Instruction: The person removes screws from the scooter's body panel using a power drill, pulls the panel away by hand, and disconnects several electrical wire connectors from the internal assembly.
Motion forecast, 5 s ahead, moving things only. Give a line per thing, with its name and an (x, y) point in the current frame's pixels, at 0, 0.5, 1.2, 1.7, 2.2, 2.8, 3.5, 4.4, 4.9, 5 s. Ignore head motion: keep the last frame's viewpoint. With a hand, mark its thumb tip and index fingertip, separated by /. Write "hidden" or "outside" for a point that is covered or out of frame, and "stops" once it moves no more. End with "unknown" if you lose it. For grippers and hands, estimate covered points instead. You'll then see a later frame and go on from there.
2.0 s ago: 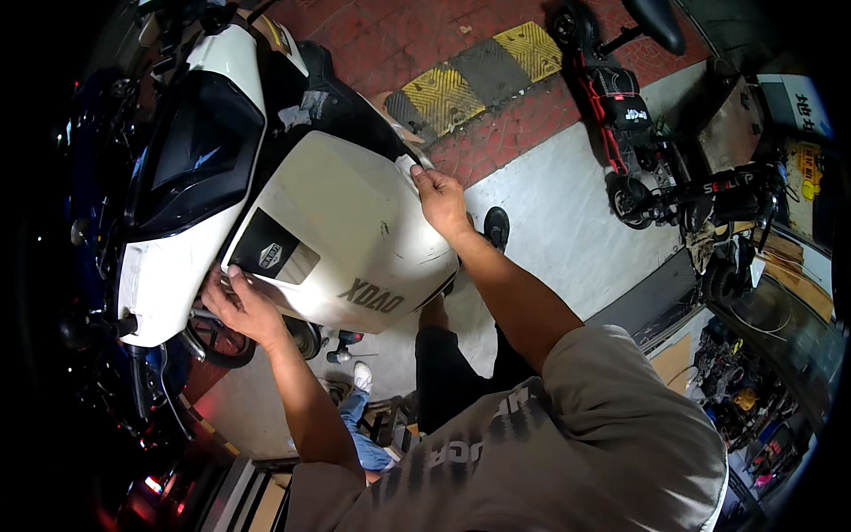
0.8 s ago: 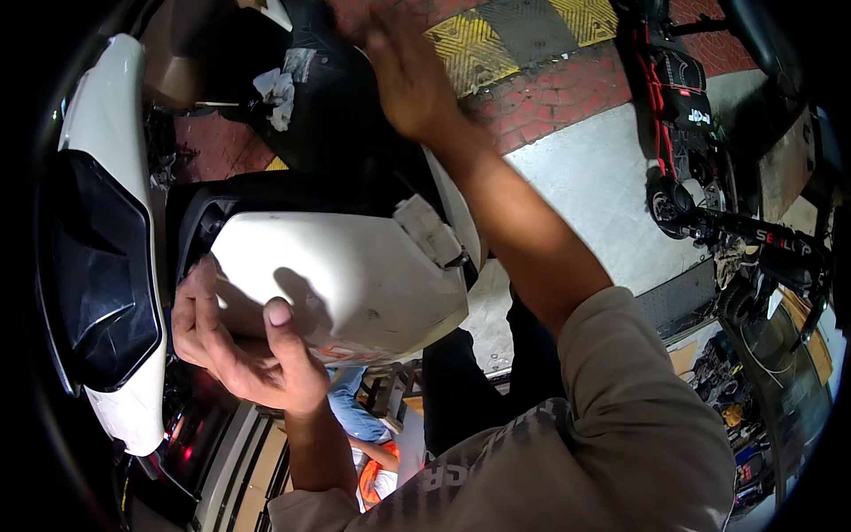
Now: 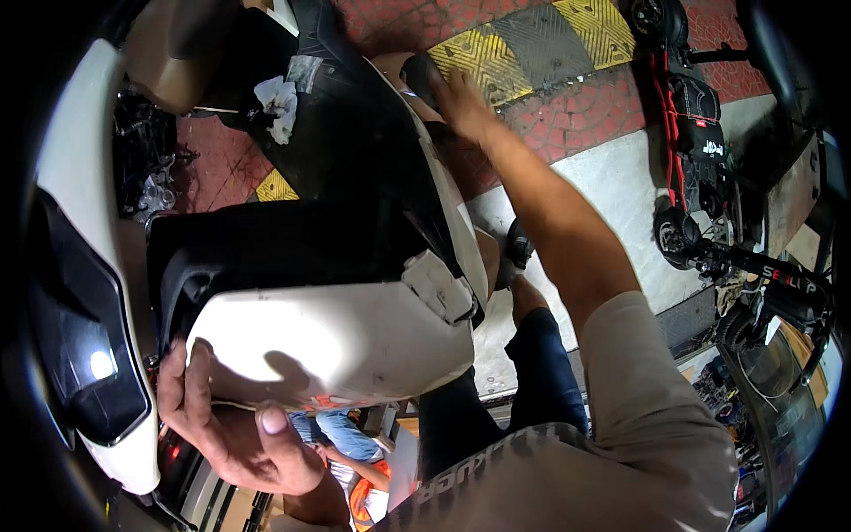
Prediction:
white scooter front panel: (332, 339) (366, 370) (341, 376) (347, 363) (326, 371) (373, 337) (402, 425) (433, 412) (380, 492) (394, 495)
left hand: (260, 414)/(192, 355) (278, 417)/(231, 377) (207, 418)/(192, 388) (237, 357)/(238, 351) (241, 366)/(247, 349) (308, 248)/(341, 229) (320, 291)/(352, 275) (301, 321)/(311, 307) (323, 508)/(314, 478) (360, 529)/(342, 504)
right hand: (428, 94)/(441, 71) (443, 135)/(451, 146) (443, 168)/(441, 192) (461, 237)/(453, 236) (360, 402)/(359, 250) (272, 474)/(300, 306) outside/(365, 391) (680, 477)/(593, 410) (424, 468)/(469, 441) (419, 463)/(463, 436)

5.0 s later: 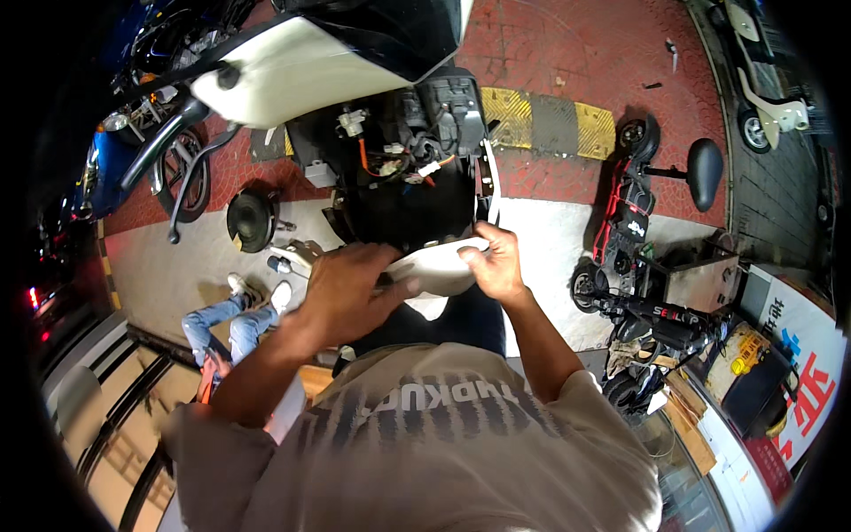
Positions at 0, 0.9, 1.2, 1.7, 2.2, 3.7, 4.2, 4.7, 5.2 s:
white scooter front panel: (428, 270) (415, 257) (416, 253) (413, 248) (412, 248) (396, 263) (403, 266) (408, 267) (401, 284)
blue wire connector: (428, 181) hidden hidden hidden hidden (387, 192) (399, 197) (402, 198) (412, 188)
left hand: (405, 278)/(389, 261) (437, 278)/(413, 280) (440, 281)/(412, 283) (436, 282)/(410, 282) (438, 280)/(412, 281) (443, 304)/(420, 305) (456, 306)/(433, 307) (459, 307)/(437, 307) (423, 315)/(405, 317)
right hand: (454, 250)/(479, 249) (428, 183)/(431, 179) (431, 180)/(432, 188) (435, 181)/(434, 194) (428, 204)/(433, 210) (394, 185)/(393, 189) (402, 191)/(397, 193) (404, 191)/(397, 195) (421, 245)/(420, 244)

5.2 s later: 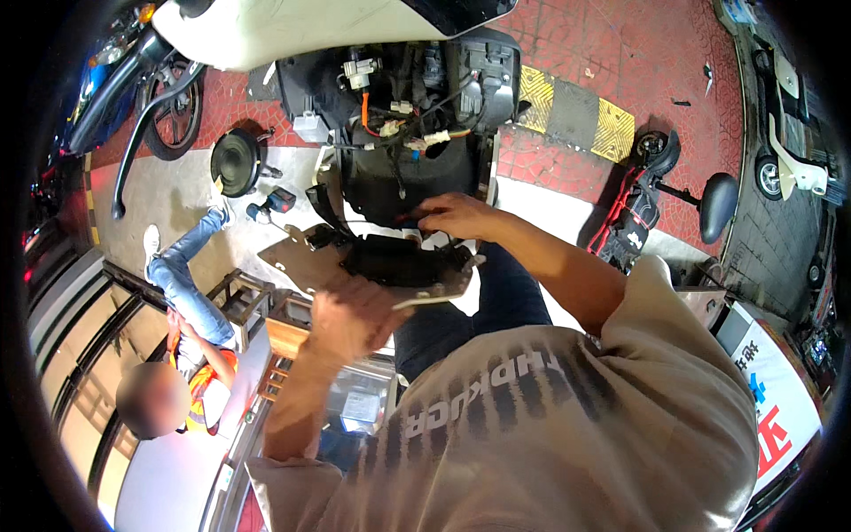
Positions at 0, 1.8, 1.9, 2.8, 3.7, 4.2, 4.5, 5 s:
white scooter front panel: (386, 266) (371, 451) (370, 453) (438, 472) (562, 497) (615, 478) (636, 452) (652, 433)
left hand: (407, 310)/(386, 309) (380, 477)/(365, 478) (379, 479)/(364, 481) (426, 490)/(424, 490) (534, 497)/(538, 494) (590, 481)/(594, 474) (612, 457)/(614, 451) (633, 437)/(634, 433)
right hand: (414, 222)/(413, 219) (440, 445)/(440, 440) (440, 448)/(438, 443) (491, 460)/(477, 455) (542, 503)/(545, 504) (608, 485)/(600, 491) (631, 459)/(626, 466) (653, 433)/(650, 437)

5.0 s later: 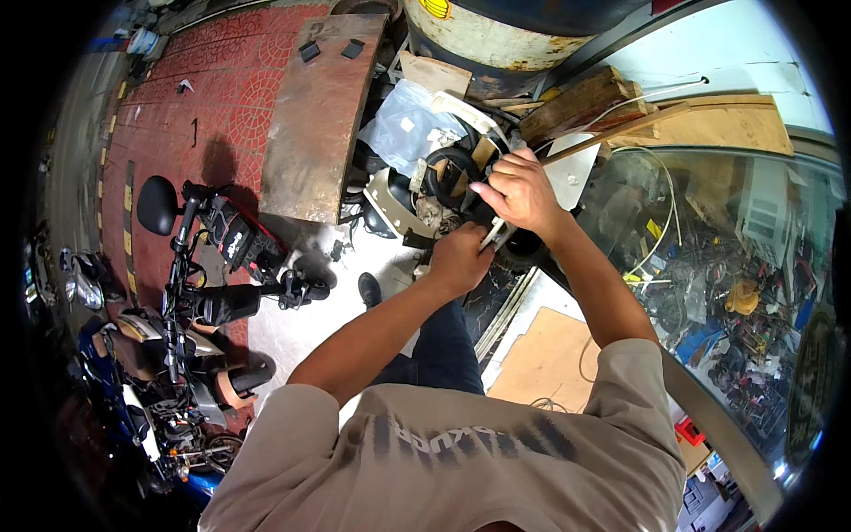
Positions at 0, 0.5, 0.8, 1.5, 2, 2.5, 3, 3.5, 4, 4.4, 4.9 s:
white scooter front panel: (472, 199) (480, 125) (487, 129) (485, 150) (431, 185) stops
left hand: (493, 247)/(485, 242) (509, 155)/(502, 156) (523, 152)/(513, 153) (520, 200)/(506, 189) (329, 350)/(328, 348) (398, 452)/(395, 450) (386, 444)/(388, 445) (306, 475)/(304, 473) (222, 443)/(225, 441) (169, 412)/(167, 410) (166, 407)/(172, 406)
right hand: (480, 190)/(504, 192) (518, 116)/(518, 101) (550, 216)/(552, 205) (520, 257)/(532, 245) (516, 289)/(514, 284) (480, 262)/(487, 268) (296, 329)/(303, 325) (259, 356)/(268, 353) (215, 380)/(221, 373) (249, 383)/(255, 377) (242, 409)/(251, 401)

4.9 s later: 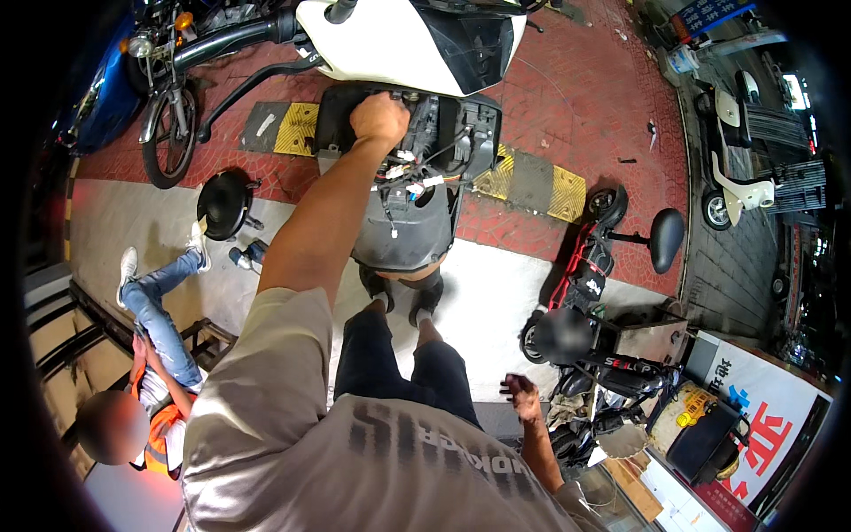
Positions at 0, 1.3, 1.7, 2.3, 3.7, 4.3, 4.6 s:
black plastic ring cap: hidden (426, 233) (435, 232) (475, 267) (522, 218) stops
scooter handlebar with white cowl: (419, 43) (419, 43) (419, 43) (419, 43) (419, 43) outside outside
left hand: (401, 100)/(390, 112) (398, 257)/(401, 262) (407, 272)/(412, 269) (414, 294)/(415, 284) (364, 388)/(377, 391) (405, 161)/(407, 157) (442, 60)/(445, 53)
right hand: (510, 379)/(507, 377) (436, 253)/(430, 249) (441, 251)/(431, 245) (475, 279)/(474, 276) (484, 282)/(492, 280) outside outside

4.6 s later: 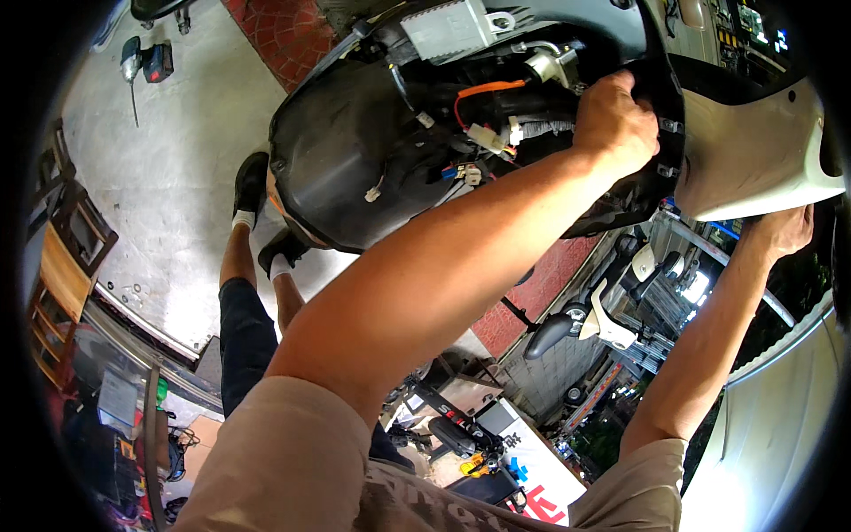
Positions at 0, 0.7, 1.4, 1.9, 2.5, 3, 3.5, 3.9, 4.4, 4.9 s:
scooter handlebar with white cowl: (765, 149) (759, 115) (780, 166) (767, 158) (749, 116) (732, 118) (730, 113) (706, 104) (708, 110) (754, 122)
left hand: (651, 103)/(642, 91) (617, 61)/(622, 73) (646, 105)/(641, 102) (637, 97)/(644, 89) (627, 77)/(642, 98) (615, 69)/(629, 73) (610, 88)/(617, 76) (622, 88)/(620, 76) (601, 75)/(608, 69) (591, 59)/(593, 58)
right hand: (803, 180)/(798, 166) (800, 156)/(788, 145) (788, 192)/(794, 192) (778, 182)/(786, 188) (793, 151)/(779, 148) (795, 141)/(781, 141) (798, 150)/(785, 146) (791, 143)/(777, 139) (794, 146)/(779, 163) (802, 185)/(791, 181)

